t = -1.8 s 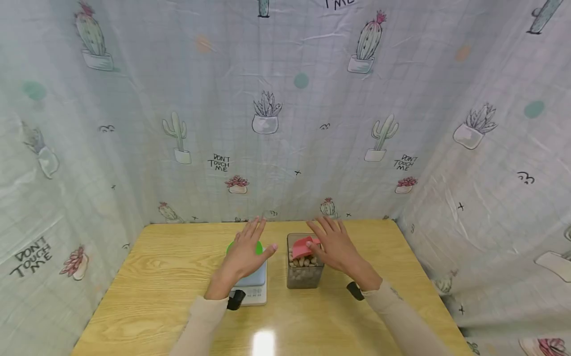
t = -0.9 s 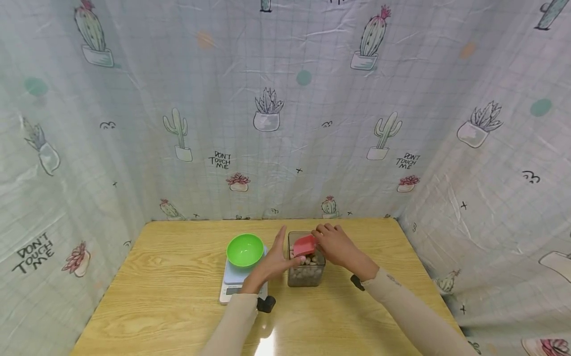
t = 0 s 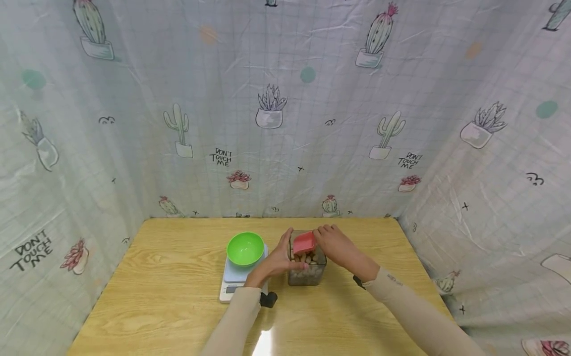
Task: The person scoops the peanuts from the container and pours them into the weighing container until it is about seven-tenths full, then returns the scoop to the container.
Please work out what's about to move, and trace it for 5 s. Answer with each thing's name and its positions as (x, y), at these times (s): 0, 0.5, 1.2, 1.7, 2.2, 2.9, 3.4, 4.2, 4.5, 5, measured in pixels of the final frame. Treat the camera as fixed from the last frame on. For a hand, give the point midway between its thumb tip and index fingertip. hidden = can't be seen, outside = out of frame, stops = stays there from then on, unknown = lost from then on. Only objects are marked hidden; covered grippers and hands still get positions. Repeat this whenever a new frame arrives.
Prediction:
pink plastic scoop: (305, 242) (311, 241) (310, 245) (306, 248) (307, 249) (305, 248) (307, 245) (315, 240) (314, 233) (305, 227)
left hand: (298, 245) (299, 246) (299, 246) (300, 247) (299, 245) (299, 246) (299, 246) (298, 243) (294, 238) (266, 231)
right hand: (317, 241) (318, 235) (316, 241) (312, 244) (314, 246) (311, 250) (315, 247) (325, 241) (325, 235) (315, 230)

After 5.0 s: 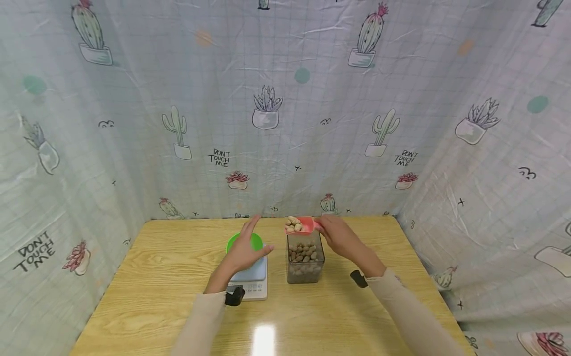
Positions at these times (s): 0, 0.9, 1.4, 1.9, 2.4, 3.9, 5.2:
pink plastic scoop: (302, 225) (275, 223) (263, 228) (257, 239) (258, 239) (289, 224) (312, 238)
left hand: (264, 230) (240, 246) (240, 247) (240, 247) (240, 248) (255, 236) (294, 243)
right hand: (312, 228) (285, 224) (271, 227) (264, 237) (266, 234) (300, 226) (322, 237)

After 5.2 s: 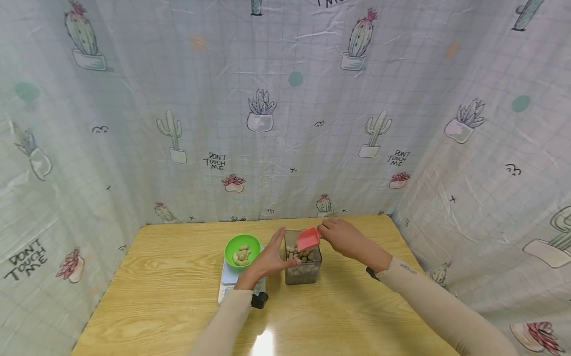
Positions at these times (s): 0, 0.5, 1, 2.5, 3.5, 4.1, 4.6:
pink plastic scoop: (309, 238) (308, 240) (306, 243) (299, 247) (302, 251) (301, 249) (305, 243)
right hand: (319, 237) (317, 235) (312, 237) (305, 241) (309, 250) (309, 246) (315, 243)

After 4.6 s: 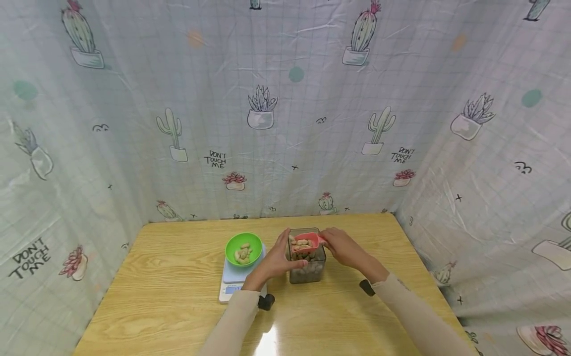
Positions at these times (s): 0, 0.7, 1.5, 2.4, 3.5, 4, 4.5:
pink plastic scoop: (307, 242) (312, 237) (310, 223) (277, 219) (262, 232) (256, 237) (255, 239)
right hand: (317, 242) (324, 237) (323, 224) (290, 219) (272, 232) (263, 234) (261, 232)

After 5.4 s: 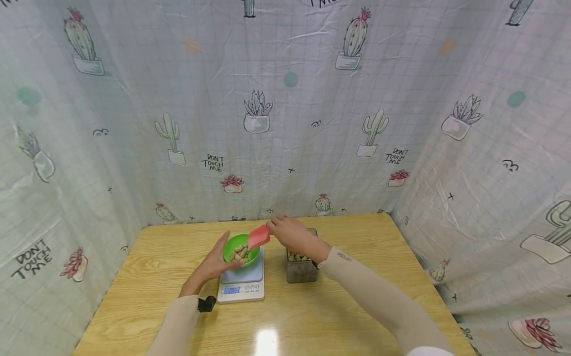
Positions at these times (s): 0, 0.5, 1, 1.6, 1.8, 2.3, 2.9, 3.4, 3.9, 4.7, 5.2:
pink plastic scoop: (260, 235) (271, 230) (290, 224) (308, 228) (309, 230) (306, 237) (307, 239) (303, 242) (305, 242) (301, 245) (305, 247)
left hand: (233, 247) (233, 238) (248, 232) (277, 232) (285, 235) (291, 240) stops
right hand: (267, 232) (284, 227) (302, 226) (319, 228) (320, 230) (316, 232) (312, 233) (308, 236) (310, 237) stops

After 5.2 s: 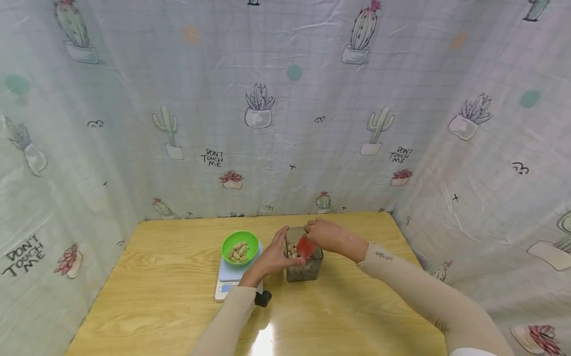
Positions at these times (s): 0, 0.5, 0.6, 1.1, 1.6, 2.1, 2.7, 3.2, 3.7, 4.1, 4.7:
pink plastic scoop: (306, 247) (308, 249) (308, 250) (303, 251) (299, 251) (301, 249) (302, 243) (304, 239) (308, 237) (311, 234) (311, 225)
right hand: (310, 240) (315, 248) (312, 248) (308, 251) (305, 251) (307, 248) (313, 242) (314, 239) (319, 240) (324, 236) (323, 226)

